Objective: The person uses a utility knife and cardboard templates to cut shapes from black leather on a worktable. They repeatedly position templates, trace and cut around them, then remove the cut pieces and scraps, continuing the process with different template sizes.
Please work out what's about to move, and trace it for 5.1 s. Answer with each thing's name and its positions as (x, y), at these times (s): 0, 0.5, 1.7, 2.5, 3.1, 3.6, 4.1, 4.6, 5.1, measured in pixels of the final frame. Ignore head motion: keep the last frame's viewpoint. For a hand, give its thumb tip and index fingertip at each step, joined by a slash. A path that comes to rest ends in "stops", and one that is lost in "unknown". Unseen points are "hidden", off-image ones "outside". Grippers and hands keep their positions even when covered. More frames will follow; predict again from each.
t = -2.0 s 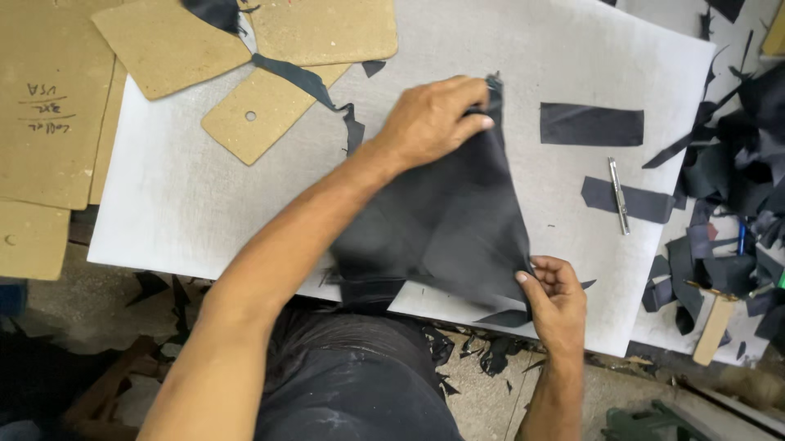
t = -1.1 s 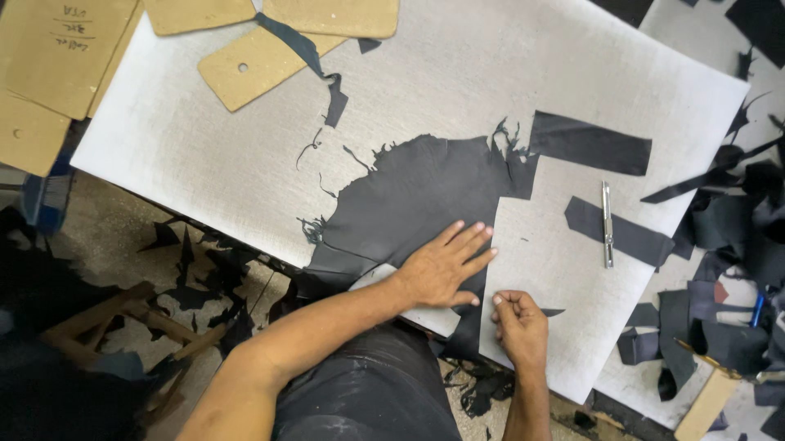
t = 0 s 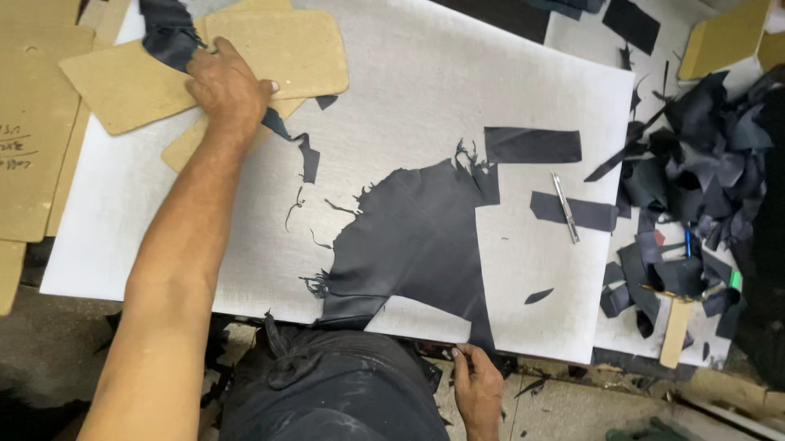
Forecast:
wide rounded rectangular cardboard template: (282, 54) (303, 69) (428, 236) (434, 230) (429, 234) stops
silver utility knife: (564, 207) (564, 207) (564, 207) (551, 197) (436, 179) (409, 182) (464, 197) (475, 288) (397, 226)
left hand: (281, 81)/(214, 31) (250, 23)/(244, 49) (387, 281)/(385, 242) (452, 274)/(442, 223) (451, 284)/(435, 225) (448, 280)/(432, 220) (446, 277)/(442, 207) (446, 281)/(444, 210) (411, 235)/(432, 206)
right hand: (458, 351)/(462, 347) (455, 345)/(459, 338) (454, 294)/(458, 279) (545, 209)/(548, 193) (455, 195)/(437, 183) (437, 206)/(413, 186) (471, 219)/(468, 199) (474, 308)/(476, 284) (393, 259)/(406, 226)

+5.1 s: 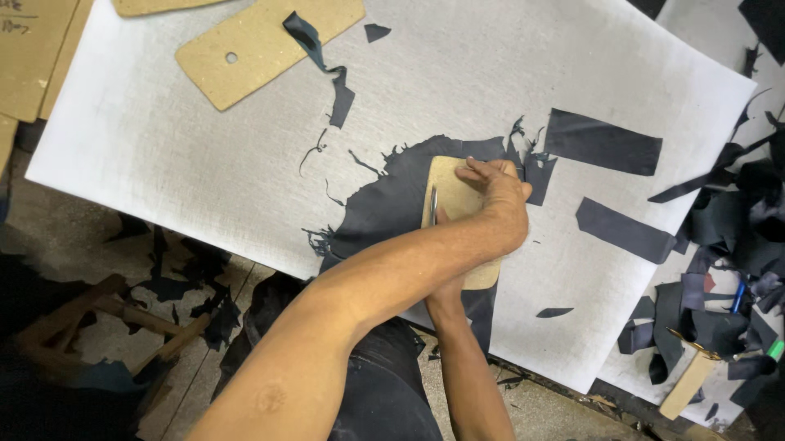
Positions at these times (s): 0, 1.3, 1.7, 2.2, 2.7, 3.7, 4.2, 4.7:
large ragged black leather piece: (390, 202) (390, 202) (390, 202) (390, 202) (390, 202) (427, 219) (419, 214) (419, 214)
wide rounded rectangular cardboard template: (464, 220) (462, 222) (461, 222) (458, 222) (462, 271) hidden hidden hidden
silver utility knife: (433, 206) (481, 291) (535, 257) (474, 329) (496, 382) (580, 309) (550, 294) (556, 296)
wide cut black leather panel: hidden hidden hidden hidden hidden (439, 221) (660, 96) hidden
angular black leather offcut: hidden hidden hidden (471, 307) (567, 312) stops
left hand: (444, 213)/(475, 187) (438, 248)/(485, 198) (441, 246)/(487, 199) (436, 263)/(478, 206) (452, 250)/(475, 201) (446, 188)/(439, 162) (645, 68)/(659, 53) unknown
right hand: (418, 236)/(441, 204) (507, 303)/(481, 288) (538, 270)/(512, 260) (472, 326)/(480, 327) (481, 366)/(489, 363) (571, 298)/(573, 291) (547, 284)/(550, 286) (549, 289)/(554, 291)

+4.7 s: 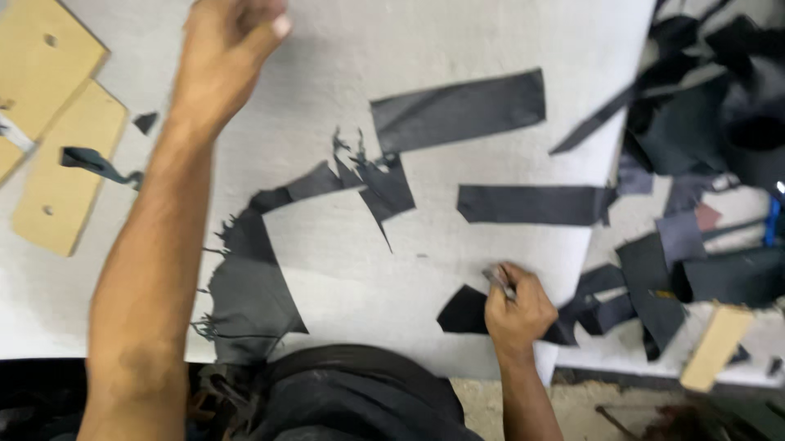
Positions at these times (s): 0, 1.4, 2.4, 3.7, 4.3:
large ragged black leather piece: (251, 282) (246, 300) (363, 251) (358, 247) (368, 256)
silver utility knife: (499, 282) (308, 203) (486, 265) (557, 261) (609, 289)
right hand: (500, 269)/(507, 270) (306, 223)/(320, 203) (480, 267)/(496, 274) (537, 264)/(536, 272) (595, 292)/(600, 285)

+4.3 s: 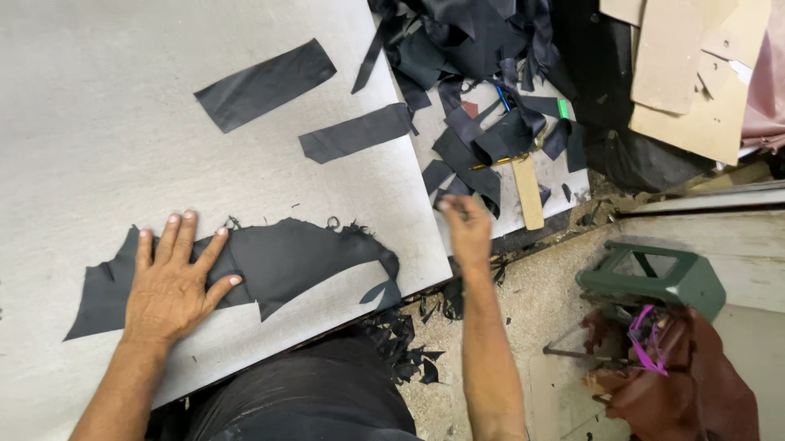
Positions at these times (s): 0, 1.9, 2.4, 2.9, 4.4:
large ragged black leather piece: (251, 263) (181, 266) stops
silver utility knife: (451, 205) hidden hidden hidden (363, 247)
narrow cardboard template with large hole: hidden outside outside outside (304, 250)
left hand: (244, 277)/(228, 228) outside outside outside (350, 321)/(330, 262)

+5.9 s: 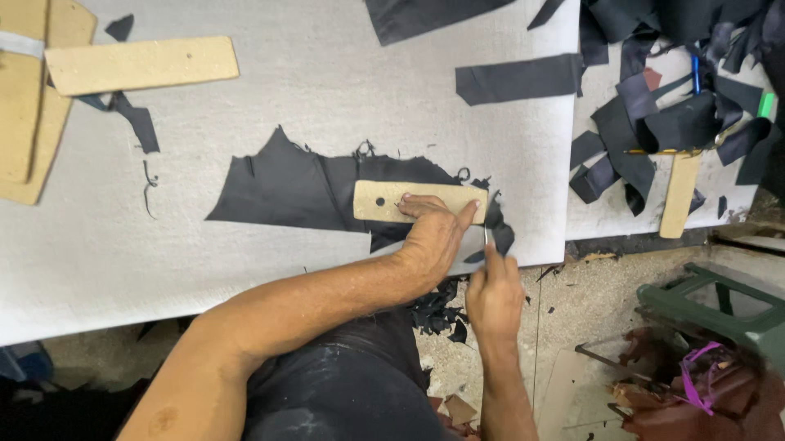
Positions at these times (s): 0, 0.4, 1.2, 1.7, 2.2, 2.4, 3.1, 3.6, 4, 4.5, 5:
large ragged black leather piece: (313, 190) (313, 190) (313, 190) (313, 190) (313, 190) (316, 185) (314, 173) (341, 171) (362, 172) (298, 196) (307, 180)
silver utility knife: (488, 239) (392, 236) (395, 230) (515, 229) (443, 209) (526, 189) (413, 217) (407, 141) (432, 138) (422, 159) (447, 141)
narrow cardboard template with large hole: (420, 202) (442, 208) (455, 209) (445, 207) (416, 43) (399, 44) stops
cut black leather strip: hidden hidden hidden hidden (403, 199) (475, 200) (666, 128) stops
left hand: (441, 238)/(474, 193) (446, 199)/(422, 192) (422, 205)/(444, 201) (389, 203)/(439, 199) (391, 114)/(403, 89) (275, 128)/(274, 105) (243, 190)/(227, 194) (337, 214)/(317, 158) (345, 230)/(332, 164) (375, 272)/(389, 191) (351, 253)/(360, 187)
right hand: (484, 268)/(490, 244) (392, 257)/(396, 232) (413, 252)/(395, 229) (533, 236)/(512, 223) (453, 217)/(465, 210) (530, 197)/(544, 189) (410, 221)/(425, 210) (397, 150)/(420, 148) (429, 137)/(442, 139) (416, 149)/(430, 155) (438, 135)/(454, 136)

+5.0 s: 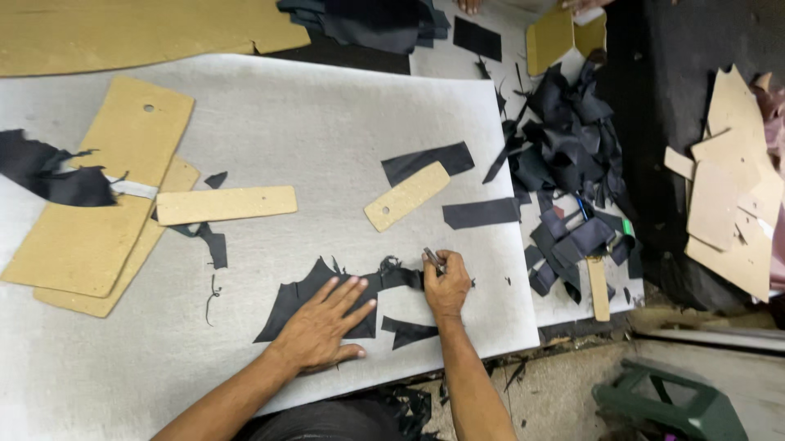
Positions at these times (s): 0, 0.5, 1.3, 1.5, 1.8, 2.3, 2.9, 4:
large ragged black leather piece: (325, 294) (345, 292) (323, 307) (341, 310) (351, 309) (334, 312) (357, 309) (413, 353)
silver utility knife: (434, 260) (438, 245) (313, 282) (389, 293) (405, 315) (375, 343) (303, 298) (426, 398)
pointed black leather scrap: (408, 332) (408, 332) (408, 332) (408, 332) (408, 332) (408, 332) (408, 332) (443, 354)
left hand: (374, 353)/(380, 296) (286, 312)/(275, 272) (296, 291)/(277, 280) (299, 293)/(282, 283) (316, 301)/(304, 290) (369, 306)/(363, 291) (282, 286)/(279, 275) (306, 297)/(295, 291)
right hand: (427, 256)/(439, 256) (444, 259)/(442, 241) (348, 295)/(325, 278) (416, 304)/(395, 287) (406, 330)/(405, 312) (370, 358)/(376, 335) (299, 324)/(306, 302) (435, 402)/(440, 401)

